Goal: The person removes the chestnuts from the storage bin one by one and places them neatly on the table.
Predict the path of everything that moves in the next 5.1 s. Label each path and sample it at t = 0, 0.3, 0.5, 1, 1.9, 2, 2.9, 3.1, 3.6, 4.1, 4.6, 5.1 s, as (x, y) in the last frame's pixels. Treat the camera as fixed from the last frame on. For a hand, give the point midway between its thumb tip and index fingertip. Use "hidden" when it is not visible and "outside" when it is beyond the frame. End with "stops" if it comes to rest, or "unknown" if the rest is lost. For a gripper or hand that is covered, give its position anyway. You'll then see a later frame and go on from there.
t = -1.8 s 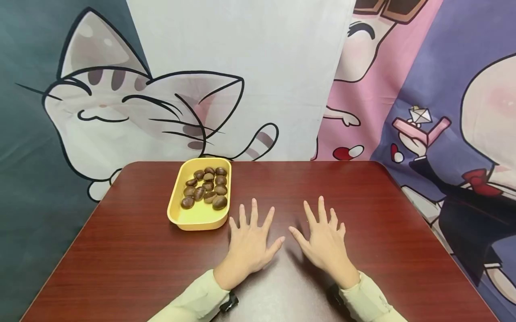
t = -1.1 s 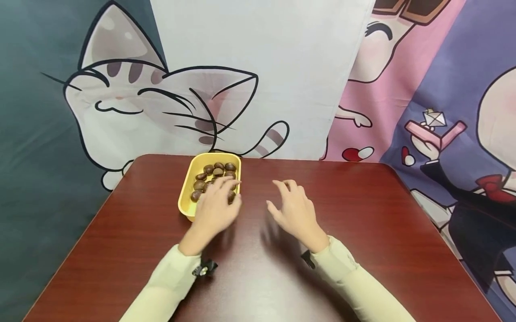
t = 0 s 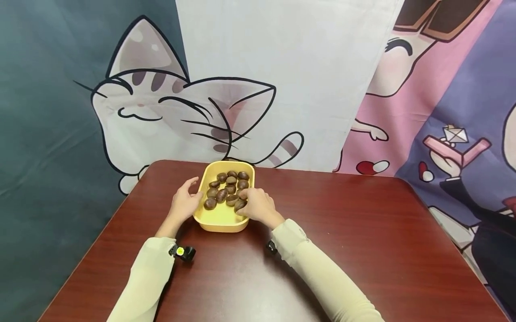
brown chestnut: (239, 205) (239, 205) (239, 205) (236, 208) (241, 194) (245, 188) (264, 178) (264, 180) stops
right hand: (237, 209) (239, 210) (242, 208) (235, 210) (240, 193) (244, 188) (263, 180) (263, 182) (263, 185) (251, 175) (229, 190) (227, 200)

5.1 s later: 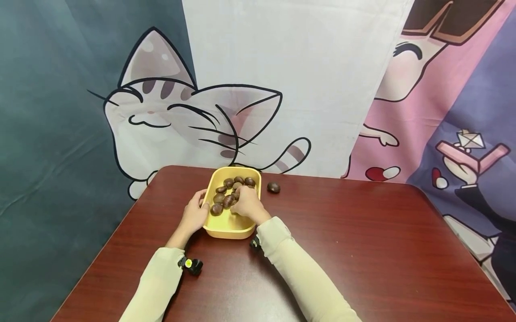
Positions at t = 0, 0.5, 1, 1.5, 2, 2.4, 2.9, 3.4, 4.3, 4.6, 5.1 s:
brown chestnut: (235, 207) (231, 208) (231, 207) (232, 199) (253, 184) (277, 181) (289, 186) (289, 189) stops
right hand: (233, 205) (230, 211) (231, 214) (227, 203) (249, 186) (274, 181) (287, 188) (288, 190) (265, 180) (248, 183) (237, 189)

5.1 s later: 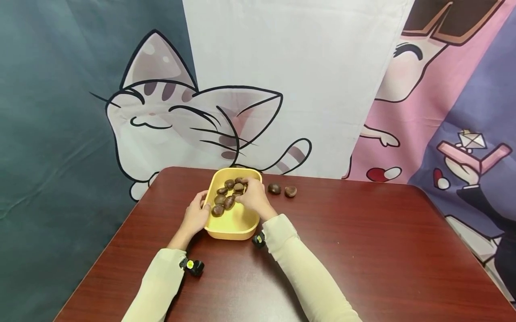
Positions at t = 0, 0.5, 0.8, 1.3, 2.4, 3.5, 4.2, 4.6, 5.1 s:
brown chestnut: (246, 202) (242, 204) (240, 204) (234, 207) (232, 203) (279, 187) (305, 191) stops
right hand: (238, 190) (237, 191) (237, 198) (236, 211) (232, 205) (279, 185) (304, 192) stops

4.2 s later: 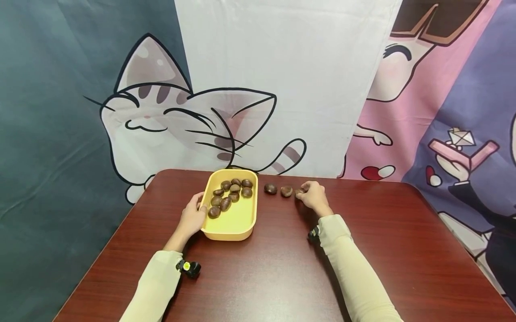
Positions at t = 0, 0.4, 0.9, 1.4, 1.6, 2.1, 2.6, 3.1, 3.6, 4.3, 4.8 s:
right hand: (299, 192) (298, 192) (298, 193) (297, 190) (288, 187) (258, 183) (231, 191) (225, 198) (222, 203) (221, 208) (218, 203)

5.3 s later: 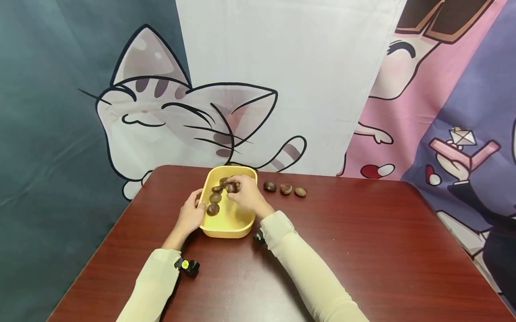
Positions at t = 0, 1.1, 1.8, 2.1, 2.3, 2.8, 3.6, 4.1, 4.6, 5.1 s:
brown chestnut: (232, 188) (272, 181) (297, 182) (304, 185) (309, 185) (314, 189) (313, 191) stops
right hand: (226, 189) (268, 180) (294, 182) (301, 183) (306, 184) (311, 188) (312, 189) (306, 181) (273, 178) (232, 183)

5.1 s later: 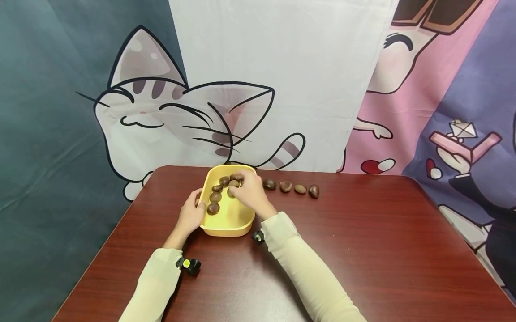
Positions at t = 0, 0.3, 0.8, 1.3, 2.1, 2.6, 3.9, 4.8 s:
brown chestnut: (213, 208) (213, 208) (213, 208) (212, 209) (210, 215) (212, 206) (257, 177) (268, 193)
right hand: (231, 182) (217, 190) (211, 202) (208, 209) (205, 218) (207, 210) (250, 176) (266, 192)

